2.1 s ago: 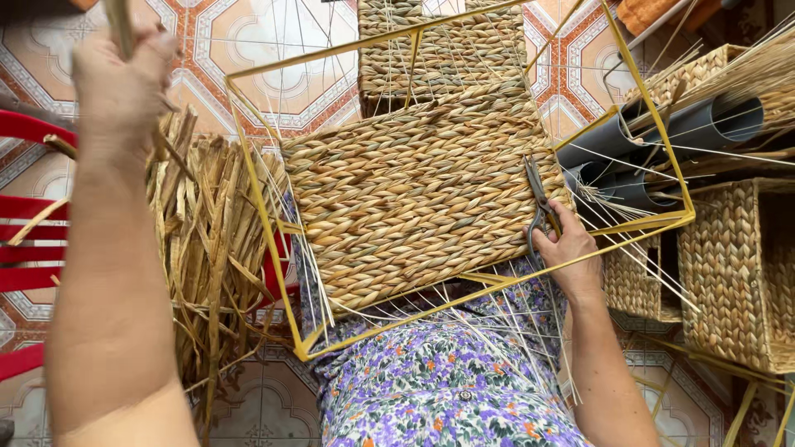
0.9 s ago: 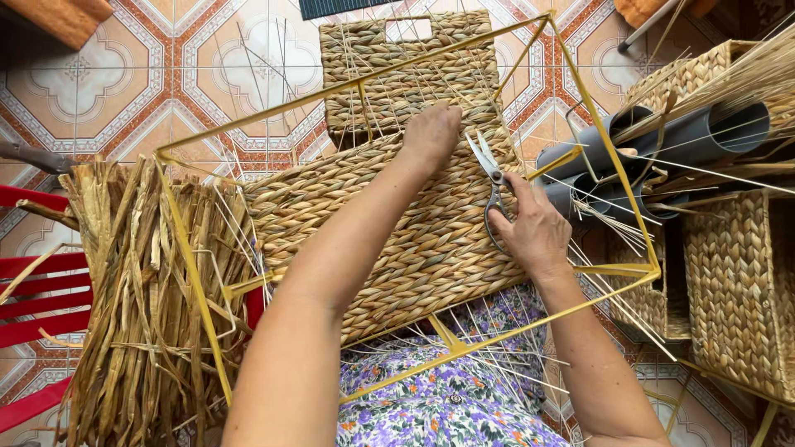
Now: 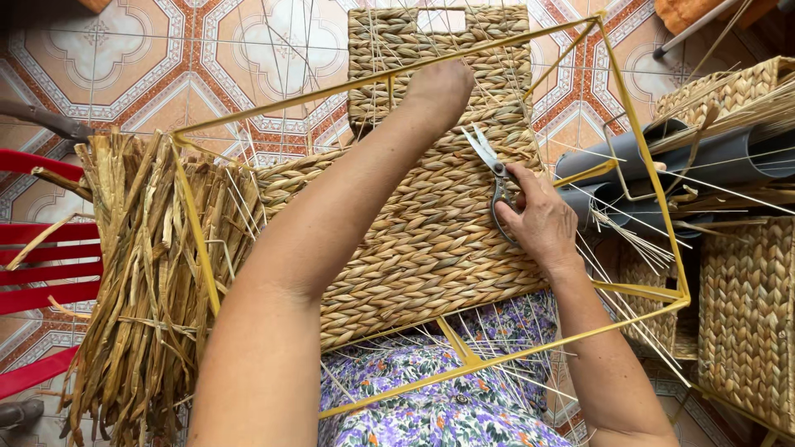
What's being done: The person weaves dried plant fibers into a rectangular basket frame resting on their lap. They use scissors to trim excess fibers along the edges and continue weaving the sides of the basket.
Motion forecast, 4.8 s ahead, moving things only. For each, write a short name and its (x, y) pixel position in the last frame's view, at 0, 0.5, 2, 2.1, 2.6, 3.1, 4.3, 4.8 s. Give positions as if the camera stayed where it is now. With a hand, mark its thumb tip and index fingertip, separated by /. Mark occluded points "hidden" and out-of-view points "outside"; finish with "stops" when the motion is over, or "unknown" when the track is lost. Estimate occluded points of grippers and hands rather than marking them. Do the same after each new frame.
metal scissors: (499, 173) (473, 165) (452, 161) (450, 162) (483, 171) (471, 165) (443, 186) (481, 192)
left hand: (454, 89)/(455, 87) (437, 99)/(439, 97) (433, 114)/(432, 108) (434, 105)/(433, 102) (429, 120)/(429, 114) (438, 111)/(435, 109) (408, 150)/(415, 129) (404, 163)/(413, 142)
right hand: (498, 205)/(511, 165) (479, 197)/(487, 157) (462, 190)/(458, 153) (459, 189)/(455, 153) (495, 200)/(494, 162) (482, 195)/(476, 155) (456, 215)/(447, 177) (492, 226)/(486, 185)

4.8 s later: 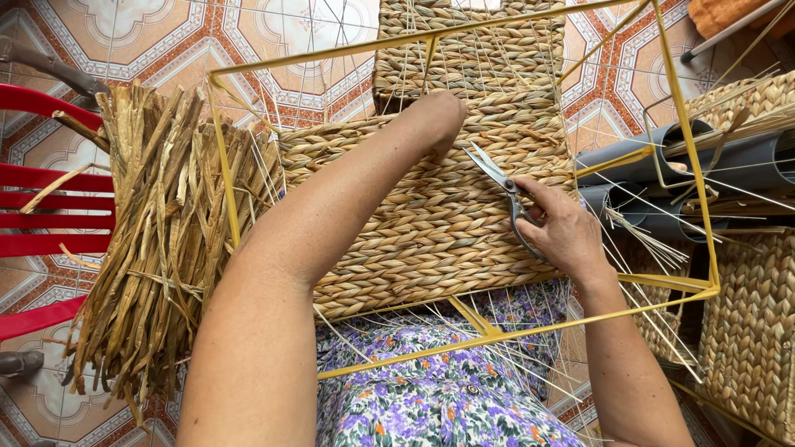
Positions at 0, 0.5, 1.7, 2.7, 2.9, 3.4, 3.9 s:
metal scissors: (511, 187) (493, 182) (507, 230) (475, 209) (467, 205) (467, 207) (493, 186)
left hand: (431, 150)/(441, 130) (446, 135)/(453, 127) (446, 194)/(437, 181) (418, 167)/(425, 153) (419, 177)/(426, 157) (426, 119)/(427, 107) (200, 87)/(204, 82)
right hand: (518, 223)/(517, 180) (502, 216)/(503, 176) (518, 263)/(515, 218) (493, 241)/(484, 201) (483, 235)/(472, 194) (480, 239)/(475, 197) (499, 213)/(504, 177)

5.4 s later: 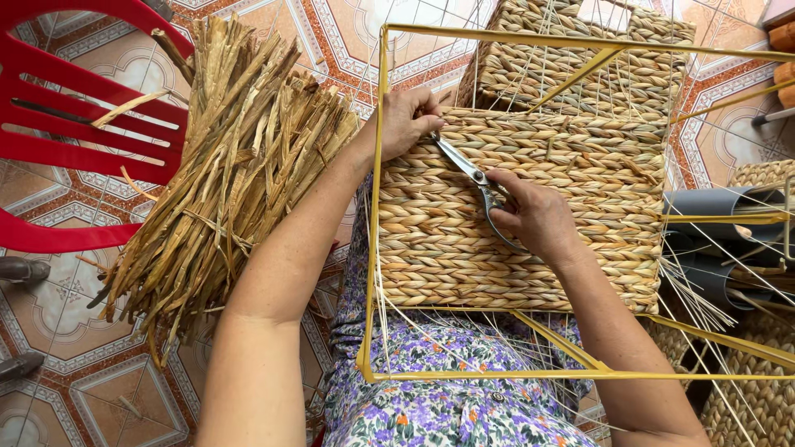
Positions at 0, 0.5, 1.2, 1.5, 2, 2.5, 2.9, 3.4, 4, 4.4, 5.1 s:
metal scissors: (479, 179) (488, 174) (470, 164) (483, 177) (461, 172) (447, 173) (496, 176) (446, 194) (441, 191) (438, 191) (529, 187)
left hand: (439, 116)/(433, 119) (431, 128)/(423, 124) (417, 113)/(411, 110) (416, 144)/(407, 137) (408, 131)/(398, 128) (408, 124)/(399, 121) (388, 159)/(395, 148) (388, 167)/(391, 159) (407, 146)/(399, 143) (410, 144)/(400, 148) (462, 121)/(460, 115)
right hand: (493, 214)/(492, 174) (498, 211)/(499, 169) (478, 200)/(480, 159) (486, 214)/(494, 172) (475, 208)/(472, 164) (464, 204)/(457, 167) (489, 217)/(499, 170) (464, 230)/(452, 184) (457, 226)/(446, 179) (453, 226)/(444, 180) (525, 220)/(538, 178)

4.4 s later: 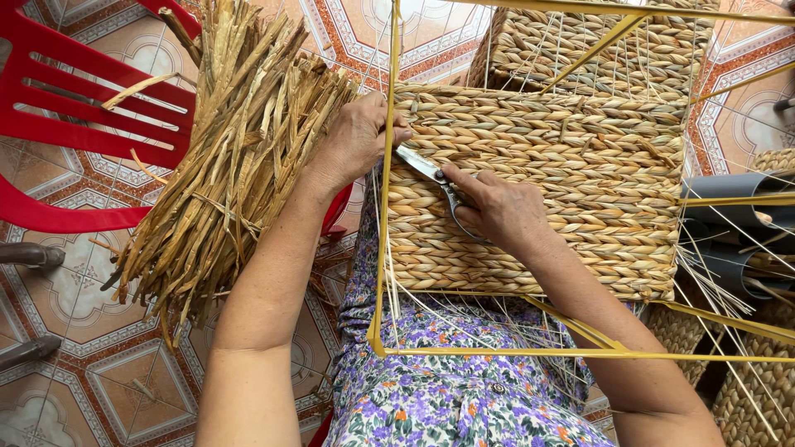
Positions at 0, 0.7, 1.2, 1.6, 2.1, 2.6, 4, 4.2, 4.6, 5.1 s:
metal scissors: (441, 178) (535, 173) (513, 144) (531, 159) (509, 188) (496, 188) (526, 223) (516, 225) (506, 220) (534, 226)
left hand: (412, 130)/(402, 134) (466, 107)/(463, 100) (462, 82)/(458, 86) (456, 110)/(459, 109) (459, 149)/(456, 141) (456, 121)/(452, 119) (442, 186)/(445, 175) (445, 188)/(446, 180) (463, 170)/(457, 163) (469, 185)/(474, 180)
right hand: (456, 213)/(447, 167) (530, 207)/(544, 164) (522, 184)/(525, 139) (539, 197)/(542, 153) (522, 225)/(519, 180) (512, 222)/(508, 177) (540, 255)/(533, 211) (536, 258)/(524, 212) (524, 255)/(514, 211) (549, 261)/(541, 216)

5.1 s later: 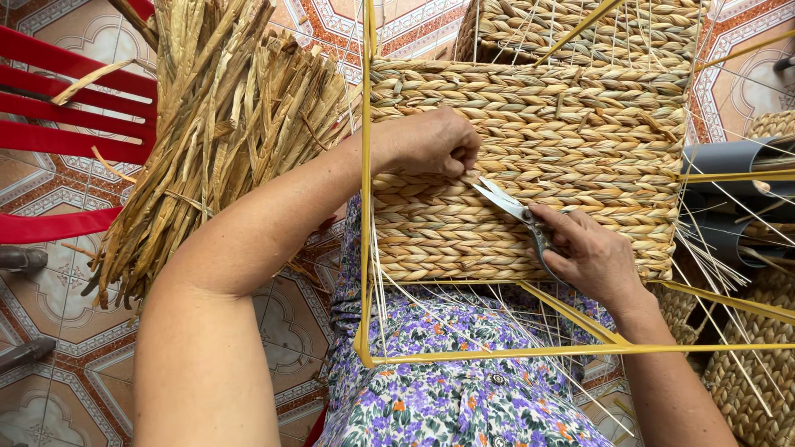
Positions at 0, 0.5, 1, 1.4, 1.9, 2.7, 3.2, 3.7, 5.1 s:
metal scissors: (527, 216) (508, 207) (499, 213) (496, 212) (469, 216) (475, 217) (471, 217) (465, 215) (538, 247)
left hand: (457, 174)/(462, 168) (460, 154)/(460, 154) (415, 169)/(428, 164) (421, 197)/(424, 183) (431, 167)/(430, 169) (342, 197)/(338, 185) (383, 189)/(360, 194) (401, 190)/(361, 184) (373, 231)/(400, 213)
right hand: (543, 251)/(534, 205) (526, 242)/(517, 198) (522, 245)/(508, 202) (520, 245)/(502, 202) (494, 246)/(474, 205) (504, 250)/(476, 208) (498, 252)/(468, 209) (492, 246)/(465, 207) (568, 278)/(542, 236)

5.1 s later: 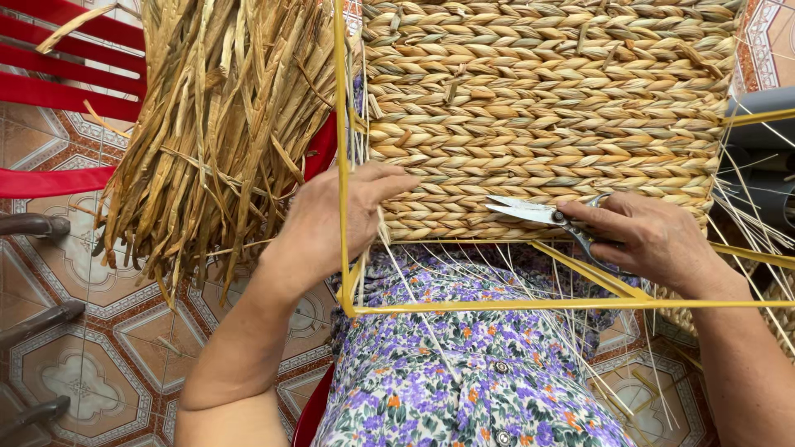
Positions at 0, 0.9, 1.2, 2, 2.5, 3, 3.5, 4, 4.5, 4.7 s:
metal scissors: (559, 217) (556, 215) (526, 206) (550, 211) (574, 220) (559, 285) (533, 256) (545, 267) (602, 229) (572, 211)
yellow basket frame with woven base: (542, 114) (542, 114) (542, 114) (542, 114) (542, 114) (542, 114) (542, 114) (542, 114) (557, 124) (556, 123)
left hand: (379, 203)/(408, 182) (464, 192)/(464, 186) (458, 195)/(456, 186) (465, 197)/(467, 186) (468, 200)/(468, 196) (464, 200)/(463, 194) (465, 207)/(463, 199) (468, 206)/(462, 202) (504, 165)/(497, 156) (511, 161)/(504, 153)
right hand: (590, 250)/(563, 205) (588, 247)/(557, 205) (563, 234)/(527, 195) (581, 244)/(545, 197) (610, 256)/(585, 207) (587, 337)/(578, 275) (547, 300)/(531, 243) (568, 308)/(551, 257) (621, 282)/(624, 223) (585, 257)/(583, 201)

